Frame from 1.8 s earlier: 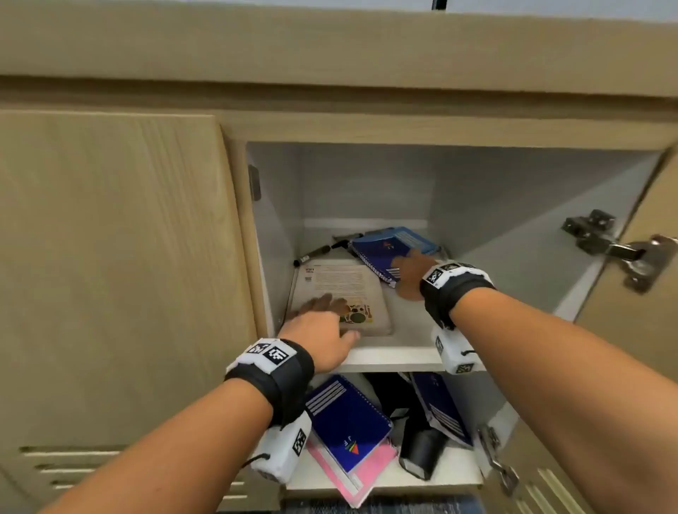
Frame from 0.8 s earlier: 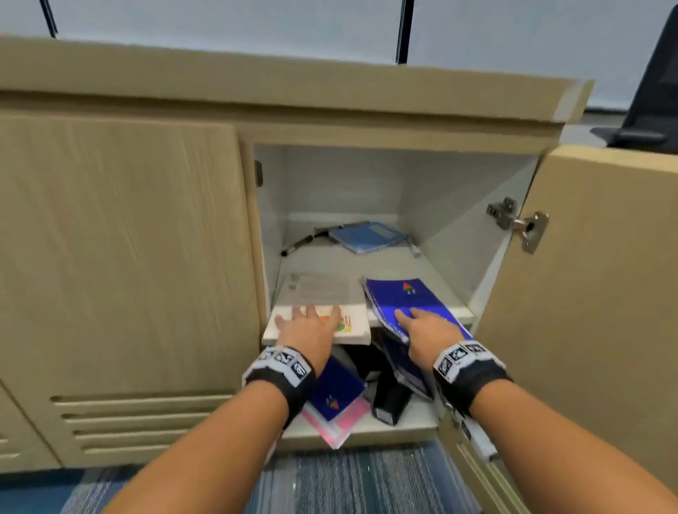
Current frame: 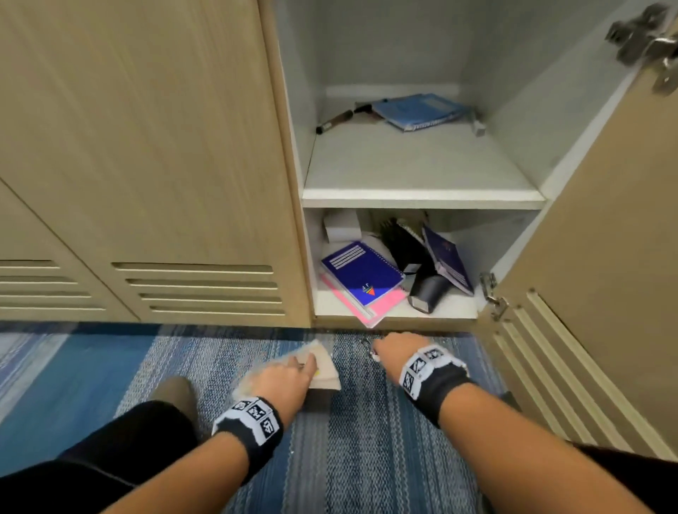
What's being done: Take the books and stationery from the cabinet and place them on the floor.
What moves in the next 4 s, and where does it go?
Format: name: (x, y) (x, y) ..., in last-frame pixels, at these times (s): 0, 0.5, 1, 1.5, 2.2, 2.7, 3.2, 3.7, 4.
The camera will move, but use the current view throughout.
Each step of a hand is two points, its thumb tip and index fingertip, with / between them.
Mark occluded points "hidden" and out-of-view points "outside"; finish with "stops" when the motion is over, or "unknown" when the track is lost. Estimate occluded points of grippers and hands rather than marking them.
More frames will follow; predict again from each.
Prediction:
dark blue spiral notebook: (402, 331) (372, 399) (361, 381) stops
light blue spiral notebook: (420, 111) (420, 111) (420, 111) (420, 111) (407, 124) (428, 145) (421, 227) (358, 380) (359, 357)
black and yellow marker: (335, 121) (335, 121) (335, 121) hidden hidden hidden (362, 220) (322, 361) hidden
left hand: (287, 384)/(309, 351) (318, 390)/(320, 385) (372, 188)/(369, 192) (362, 116)/(359, 118) (350, 144)/(349, 140) (359, 137)/(350, 138) (348, 240)/(336, 243) (315, 375)/(306, 373) (330, 386)/(319, 379)
right hand: (388, 352)/(383, 349) (381, 385)/(380, 382) (393, 194)/(388, 195) (419, 141)/(435, 137) (411, 139)/(431, 145) (399, 187)/(424, 155) (410, 290)/(399, 243) (391, 394)/(376, 361) (379, 399)/(360, 364)

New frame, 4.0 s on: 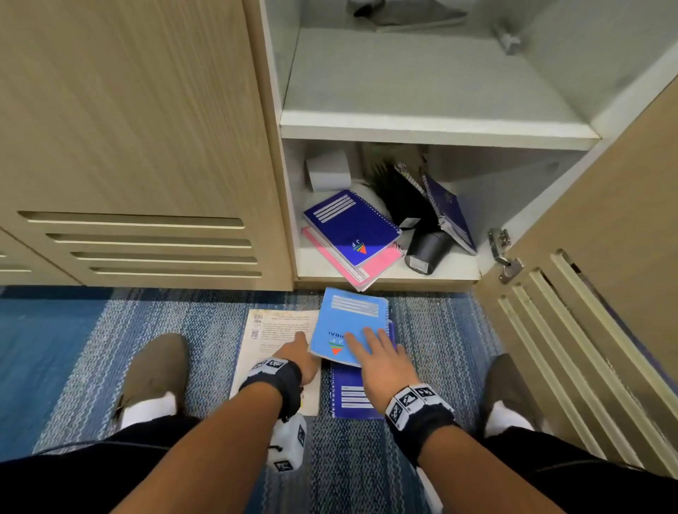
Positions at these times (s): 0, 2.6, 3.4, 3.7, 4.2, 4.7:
light blue spiral notebook: (351, 326) hidden hidden (372, 351) stops
black restaurant guide book: (411, 14) (425, 5) (425, 47) (415, 80) (365, 237) (310, 337)
slim black and silver pen: (369, 8) hidden hidden (346, 84) (326, 214) (288, 303)
white marker: (506, 38) (506, 38) (484, 61) (493, 93) (466, 244) (360, 318)
left hand: (316, 355)/(303, 347) (409, 32)/(387, 30) (432, 78)/(409, 60) (403, 155)/(392, 102) (289, 277)/(346, 249) (266, 362)/(293, 343)
right hand: (372, 371)/(351, 332) (487, 60)/(491, 65) (502, 90)/(496, 80) (493, 146)/(491, 131) (462, 299)/(451, 276) (372, 361)/(354, 329)

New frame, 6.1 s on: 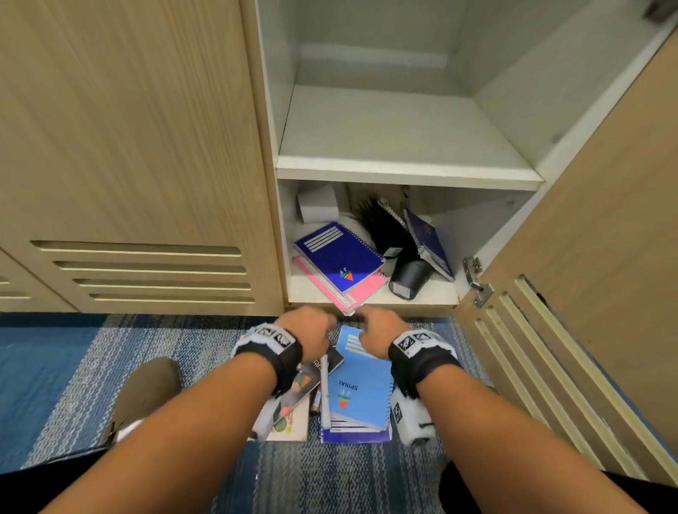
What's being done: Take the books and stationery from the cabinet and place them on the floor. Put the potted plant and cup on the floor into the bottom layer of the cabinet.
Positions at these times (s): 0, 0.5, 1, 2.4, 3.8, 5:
dark blue spiral notebook: (339, 256) (338, 253) (329, 288) (286, 397) stops
pink spiral notebook: (345, 293) (345, 293) (366, 293) (372, 371) (378, 372) (378, 372)
white plastic cup: (318, 203) (318, 203) (318, 203) (318, 203) (321, 308) (153, 375)
grass plant in black pot: (409, 274) (409, 274) (409, 274) (409, 274) (366, 325) (204, 333)
left hand: (324, 339)/(332, 333) (344, 304)/(349, 266) (324, 325)/(338, 302) (327, 368)/(333, 360) (308, 342)/(299, 315) (177, 400)/(140, 394)
right hand: (364, 334)/(355, 310) (358, 342)/(352, 294) (351, 354)/(351, 330) (388, 353)/(385, 336) (352, 372)/(377, 346) (217, 366)/(219, 361)

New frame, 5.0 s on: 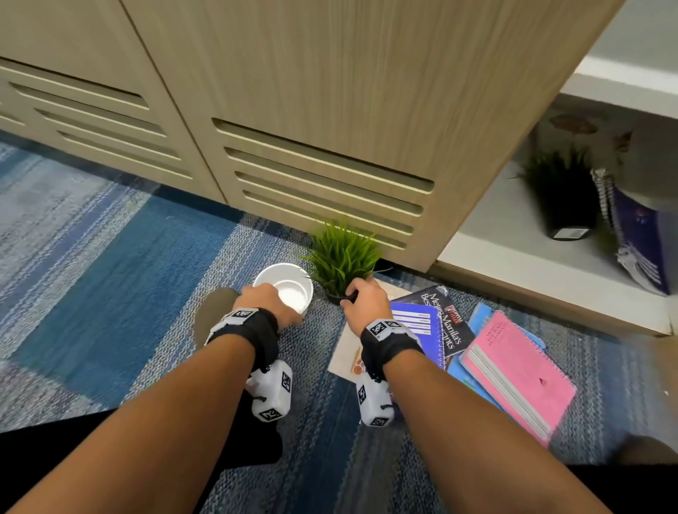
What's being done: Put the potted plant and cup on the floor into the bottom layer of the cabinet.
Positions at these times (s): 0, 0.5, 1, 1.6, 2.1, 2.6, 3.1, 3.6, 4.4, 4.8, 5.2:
grass plant in black pot: (564, 196) (564, 196) (564, 196) (540, 197) (490, 239) (352, 310) (272, 314) (271, 297) stops
dark blue spiral notebook: (638, 238) (638, 238) (638, 238) (639, 230) (575, 258) (463, 350) (464, 349) (457, 354) (464, 347) stops
yellow spiral notebook: (606, 213) (606, 213) (606, 213) (606, 213) (606, 213) (606, 213) (606, 213) (606, 213) (606, 213) (606, 213) (587, 210)
left hand: (303, 322)/(269, 302) (392, 317)/(377, 319) (559, 237)/(563, 218) (594, 229)/(530, 181) (526, 305)/(480, 241) (376, 400)/(345, 340) (308, 376)/(258, 358) (376, 402)/(371, 416) (546, 244)/(548, 221) unknown
right hand: (345, 302)/(348, 297) (421, 308)/(413, 298) (622, 269)/(597, 259) (632, 270)/(607, 246) (587, 307)/(574, 289) (467, 393)/(454, 387) (456, 399)/(439, 392) (466, 396)/(445, 369) (590, 193)/(587, 182) unknown

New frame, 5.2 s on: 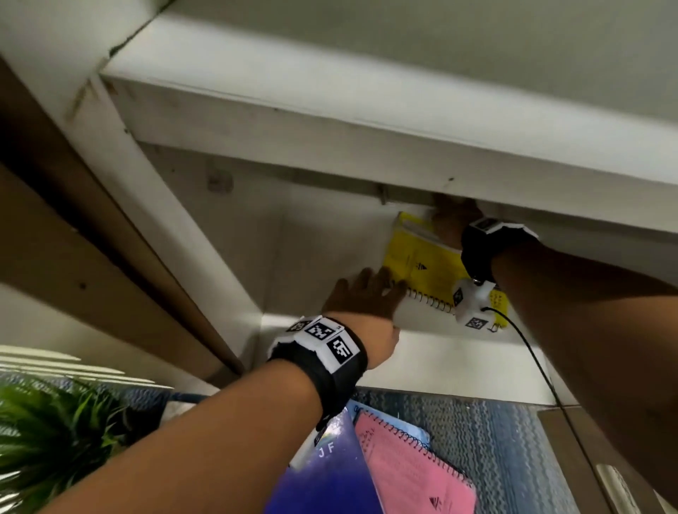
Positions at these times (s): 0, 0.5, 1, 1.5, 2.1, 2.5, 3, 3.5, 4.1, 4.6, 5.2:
grass plant in black pot: (43, 449) (43, 449) (43, 449) (43, 449) (43, 449) (43, 449) (43, 449) (43, 449) (43, 449) (43, 449) (42, 485)
grass plant in black pot: (58, 440) (58, 440) (58, 440) (58, 440) (58, 440) (58, 440) (58, 440) (58, 440) (58, 440) (58, 440) (50, 478)
yellow spiral notebook: (434, 267) (418, 312) (423, 315) (421, 327) (382, 374) (371, 403) outside outside stops
cream 'A Pinch of Love' cookbook: hidden (412, 208) (410, 205) (418, 204) (423, 287) (440, 320) outside outside stops
'Kitchen Secrets' cookbook: (488, 187) (488, 187) (488, 187) (494, 184) (470, 250) (525, 300) outside outside stops
left hand: (385, 332)/(398, 284) (406, 354)/(386, 323) (396, 342)/(390, 318) (387, 357)/(383, 328) (311, 429)/(342, 372) (298, 425)/(338, 397) outside outside outside outside outside

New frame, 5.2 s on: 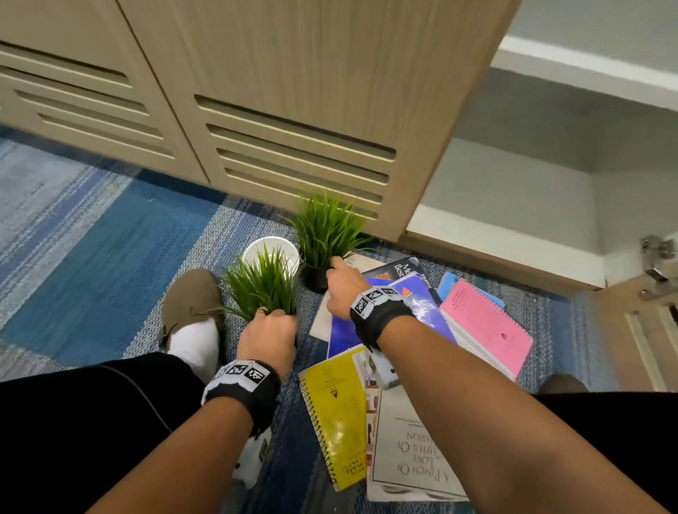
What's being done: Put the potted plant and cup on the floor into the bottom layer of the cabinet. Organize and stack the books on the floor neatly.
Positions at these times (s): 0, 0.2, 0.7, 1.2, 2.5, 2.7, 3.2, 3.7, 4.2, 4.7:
grass plant in black pot: (323, 244) (346, 245) (492, 257) (633, 216) (634, 206) stops
grass plant in black pot: (262, 290) (280, 289) (428, 251) (543, 175) (565, 183) stops
dark blue spiral notebook: (416, 305) (416, 305) (416, 305) (416, 305) (416, 305) (416, 305) (416, 305) (376, 336) (374, 341) (386, 360)
cream 'A Pinch of Love' cookbook: (418, 440) (418, 440) (418, 440) (418, 440) (418, 440) (424, 424) (461, 435) (470, 463) (460, 472) (460, 472)
'Kitchen Secrets' cookbook: (373, 424) (373, 424) (373, 424) (373, 424) (373, 424) (373, 424) (373, 424) (373, 424) (377, 426) (339, 384)
left hand: (285, 336)/(289, 333) (296, 345)/(305, 341) (429, 312)/(439, 316) (524, 235)/(531, 234) (363, 319)/(374, 317) (354, 391)/(378, 354) (356, 387)/(349, 379) (373, 425)/(375, 367) (351, 399)/(351, 378) (342, 343)/(342, 313)
right hand: (334, 295)/(333, 286) (359, 305)/(347, 294) (488, 310)/(481, 305) (585, 277)/(580, 262) (429, 363)/(420, 342) (386, 422)/(373, 377) (434, 378)/(446, 345) (429, 388)/(443, 367) (452, 388)/(452, 366) (421, 390)/(429, 394)

